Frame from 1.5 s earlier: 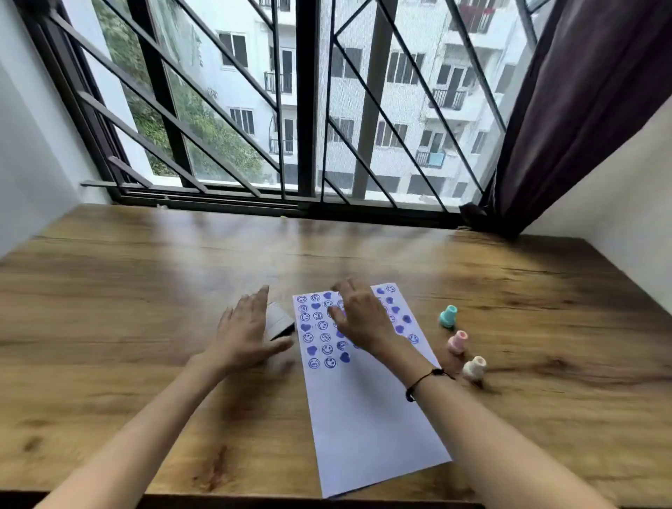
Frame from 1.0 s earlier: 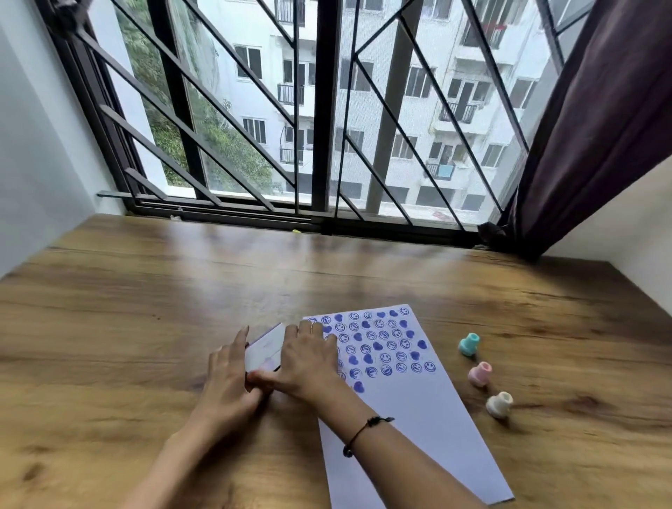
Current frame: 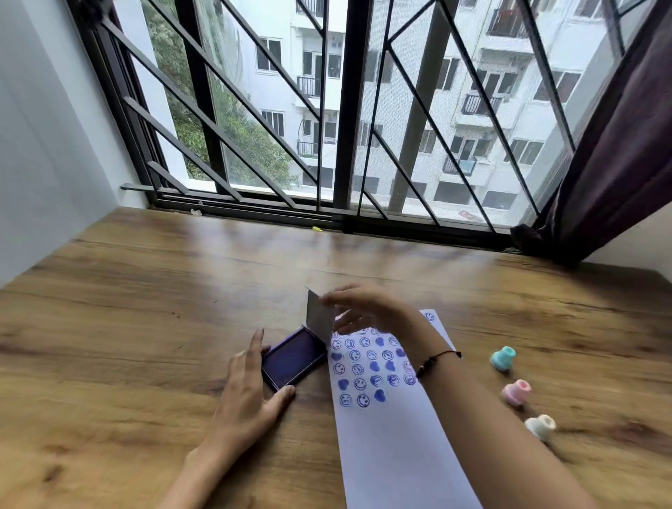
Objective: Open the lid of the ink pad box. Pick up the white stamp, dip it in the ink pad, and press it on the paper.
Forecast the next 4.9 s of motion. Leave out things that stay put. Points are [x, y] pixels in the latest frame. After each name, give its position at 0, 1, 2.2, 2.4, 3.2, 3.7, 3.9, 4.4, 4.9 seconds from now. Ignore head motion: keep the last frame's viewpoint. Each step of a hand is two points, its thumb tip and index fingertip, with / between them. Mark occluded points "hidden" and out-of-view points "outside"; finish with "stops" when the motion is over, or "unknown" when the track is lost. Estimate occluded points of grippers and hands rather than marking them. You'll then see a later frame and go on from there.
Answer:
ink pad lid: [320, 316] [334, 322] stops
white stamp: [541, 427] [541, 427] [317, 376] [303, 340] [367, 373] [403, 391] [403, 396] stops
white stamp cap: hidden hidden [309, 375] [269, 379] [271, 387] [361, 396] stops
left hand: [293, 389]/[259, 324] [429, 419]/[420, 370] [310, 385]/[312, 376] [274, 382]/[275, 380] [276, 389]/[275, 385] [359, 407]/[356, 393] stops
right hand: [320, 304]/[324, 309] [528, 392]/[529, 383] [319, 373]/[313, 377] [307, 333]/[297, 334] [286, 348]/[278, 346] [405, 388]/[398, 381] stops

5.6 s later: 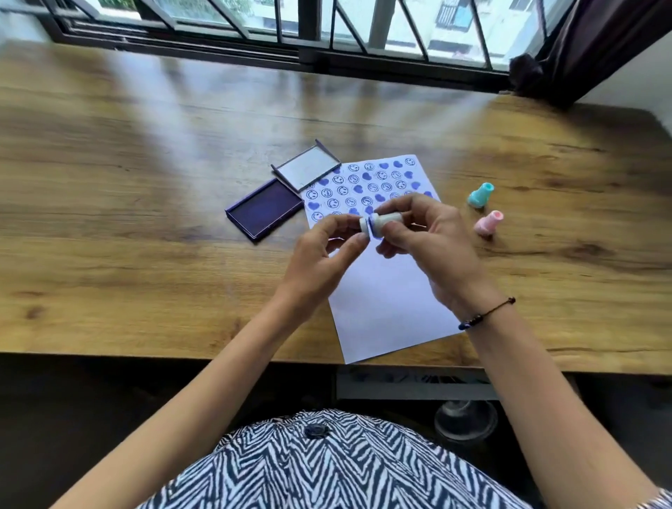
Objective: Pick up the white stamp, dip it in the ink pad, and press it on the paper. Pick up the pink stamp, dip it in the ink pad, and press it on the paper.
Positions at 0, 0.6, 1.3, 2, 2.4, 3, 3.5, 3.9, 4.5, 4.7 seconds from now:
white stamp: [385, 224] [450, 248] [521, 272] stops
pink stamp: [488, 224] [488, 224] [488, 224] [352, 207] [253, 175] [307, 181] [345, 185] [400, 226] [391, 235] [390, 235]
white stamp cap: [364, 226] [436, 247] hidden hidden hidden hidden hidden hidden hidden hidden
pink stamp cap: hidden hidden hidden [343, 209] [229, 223] [232, 229] [299, 216] [364, 233] [363, 238] [364, 238]
left hand: [369, 235]/[367, 222] [436, 250]/[435, 238] [456, 233]/[458, 224] [351, 207]/[352, 205] [228, 216]/[237, 226] [232, 226]/[237, 227] [300, 215]/[301, 213] [364, 238]/[361, 228] stops
right hand: [376, 225]/[377, 216] [447, 242]/[445, 239] [499, 226]/[515, 209] [347, 203]/[355, 200] [249, 168]/[247, 165] [264, 202]/[253, 200] [340, 189]/[339, 181] [402, 223]/[398, 218] [400, 222]/[393, 220] [398, 225]/[392, 221]

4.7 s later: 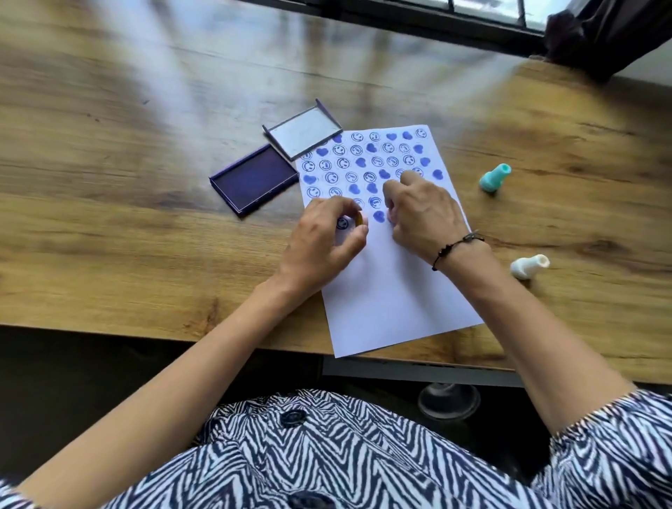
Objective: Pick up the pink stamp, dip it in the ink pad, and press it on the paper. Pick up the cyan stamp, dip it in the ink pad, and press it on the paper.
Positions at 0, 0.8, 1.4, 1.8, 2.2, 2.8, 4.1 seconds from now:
pink stamp: [391, 215] [421, 219] [442, 251] [458, 271] [476, 274] [515, 214] [519, 226]
cyan stamp: [495, 177] [495, 177] [495, 177] [495, 177] [495, 177] [495, 177] [296, 168]
pink stamp cap: [361, 218] [374, 217] [430, 248] [442, 269] [460, 272] hidden hidden
left hand: [364, 222]/[357, 211] [375, 226]/[374, 210] [427, 251]/[432, 243] [440, 266]/[450, 278] [459, 266]/[472, 283] [471, 221]/[478, 209] [269, 200]/[274, 202]
right hand: [400, 204]/[394, 200] [409, 211]/[420, 210] [430, 240]/[441, 247] [447, 262]/[451, 260] [468, 272]/[472, 261] [520, 206]/[513, 199] [297, 175]/[285, 164]

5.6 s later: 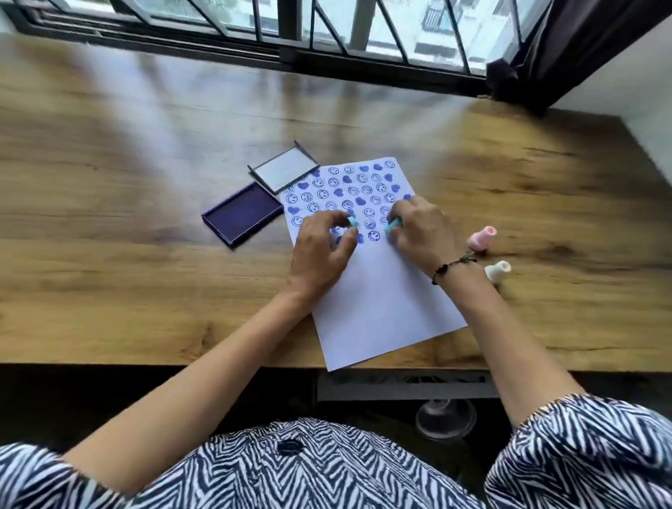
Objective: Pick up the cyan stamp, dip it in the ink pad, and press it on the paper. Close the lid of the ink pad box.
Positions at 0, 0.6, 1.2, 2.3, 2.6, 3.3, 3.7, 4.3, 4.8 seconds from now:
ink pad lid: [284, 169] [284, 169] [284, 169] [284, 169] [284, 169] [299, 160] [296, 140] [251, 193] [238, 220]
cyan stamp: [393, 226] [390, 227] [436, 204] [410, 267] [446, 209] [460, 214] stops
cyan stamp cap: [352, 221] [353, 223] [354, 225] [398, 266] hidden hidden hidden hidden hidden
left hand: [352, 226]/[346, 215] [353, 228]/[349, 215] [355, 230]/[351, 219] [394, 265]/[397, 264] [405, 221]/[408, 209] [306, 179]/[279, 155] [302, 156]/[279, 131] [228, 219]/[225, 173] [196, 196]/[202, 164]
right hand: [395, 225]/[391, 217] [397, 224]/[388, 218] [434, 206]/[426, 199] [404, 265]/[407, 260] [448, 207]/[444, 200] [377, 171]/[380, 160] [320, 136]/[317, 165] [233, 214]/[260, 192] [230, 244]/[257, 205]

